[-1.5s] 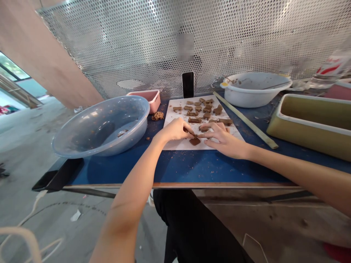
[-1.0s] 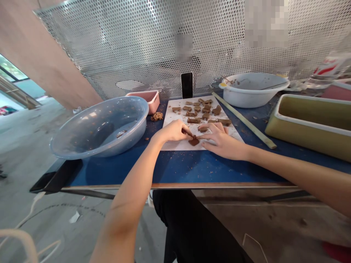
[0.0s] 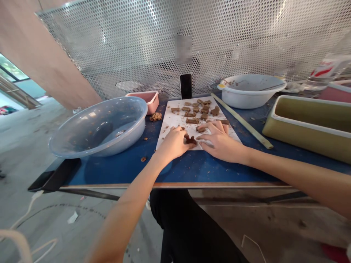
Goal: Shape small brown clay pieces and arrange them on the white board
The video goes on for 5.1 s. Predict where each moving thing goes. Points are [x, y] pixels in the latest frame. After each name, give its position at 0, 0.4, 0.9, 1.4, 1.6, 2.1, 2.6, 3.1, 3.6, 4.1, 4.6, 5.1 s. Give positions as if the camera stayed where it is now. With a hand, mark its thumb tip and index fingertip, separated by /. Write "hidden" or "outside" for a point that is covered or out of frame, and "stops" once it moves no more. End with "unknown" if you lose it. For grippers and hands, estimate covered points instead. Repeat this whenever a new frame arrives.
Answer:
left hand: [195, 144]/[188, 142] [191, 144]/[193, 141] [192, 141]/[197, 143] [188, 140]/[192, 138] [186, 144]/[192, 144] [186, 145]/[193, 145] [186, 144]/[193, 146] [184, 143]/[193, 143] [182, 142]/[191, 141] [183, 143]/[193, 141] [181, 143]/[191, 139] [177, 140]/[187, 132]

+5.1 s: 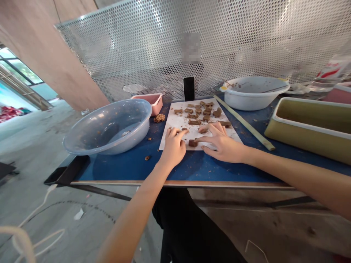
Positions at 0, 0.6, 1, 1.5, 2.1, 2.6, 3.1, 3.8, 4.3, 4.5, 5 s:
left hand: [179, 140]/[190, 132] [176, 140]/[185, 136] [175, 140]/[184, 138] [176, 140]/[184, 140] [178, 141]/[185, 141] [179, 141]/[187, 141] [179, 142]/[186, 142] [179, 142]/[187, 141] [187, 147]/[195, 142] [186, 146]/[194, 141] [188, 146]/[195, 144]
right hand: [201, 146]/[194, 144] [197, 151]/[190, 144] [199, 147]/[192, 145] [199, 149]/[191, 142] [199, 152]/[190, 145] [198, 153]/[190, 143] [199, 152]/[191, 143] [203, 144]/[202, 147] [200, 149]/[196, 144] [201, 147]/[197, 143] [200, 150]/[197, 146]

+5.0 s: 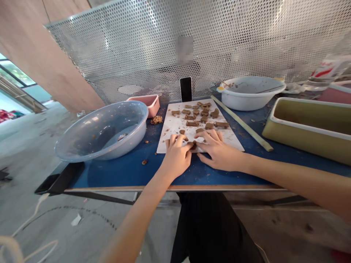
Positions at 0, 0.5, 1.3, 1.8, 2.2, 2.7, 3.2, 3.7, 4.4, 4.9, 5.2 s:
left hand: [187, 149]/[194, 147] [184, 148]/[193, 145] [185, 147]/[193, 146] [186, 148]/[191, 144] [184, 147]/[191, 144] [184, 147]/[191, 141] [183, 147]/[192, 144] [181, 146]/[190, 146] [181, 145]/[190, 146] [176, 145]/[185, 144] [177, 145]/[185, 145]
right hand: [199, 153]/[195, 148] [199, 148]/[199, 147] [200, 149]/[197, 147] [200, 148]/[198, 148] [200, 150]/[194, 146] [200, 149]/[193, 148] [200, 148]/[193, 147] [200, 147]/[196, 145] [200, 147]/[197, 145] [200, 143]/[196, 141] [196, 138]/[193, 138]

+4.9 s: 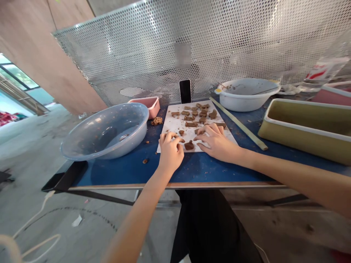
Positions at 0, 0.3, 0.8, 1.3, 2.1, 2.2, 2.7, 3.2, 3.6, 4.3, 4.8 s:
right hand: [198, 143]/[195, 141] [194, 138]/[192, 138] [191, 142]/[191, 144] [191, 141]/[189, 141] [189, 140]/[192, 141] [190, 141]/[192, 141] [191, 141]/[191, 140] [195, 140]/[193, 141] [203, 140]/[188, 147] [202, 143]/[187, 148] [201, 144]/[188, 149]

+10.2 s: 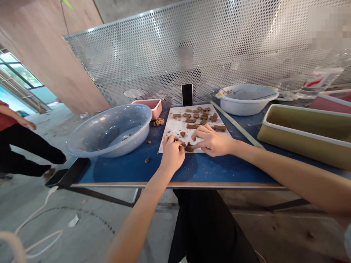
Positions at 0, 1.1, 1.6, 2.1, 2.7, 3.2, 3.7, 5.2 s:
left hand: [178, 146]/[185, 148] [178, 147]/[185, 149] [178, 147]/[184, 147] [190, 153]/[185, 132] stops

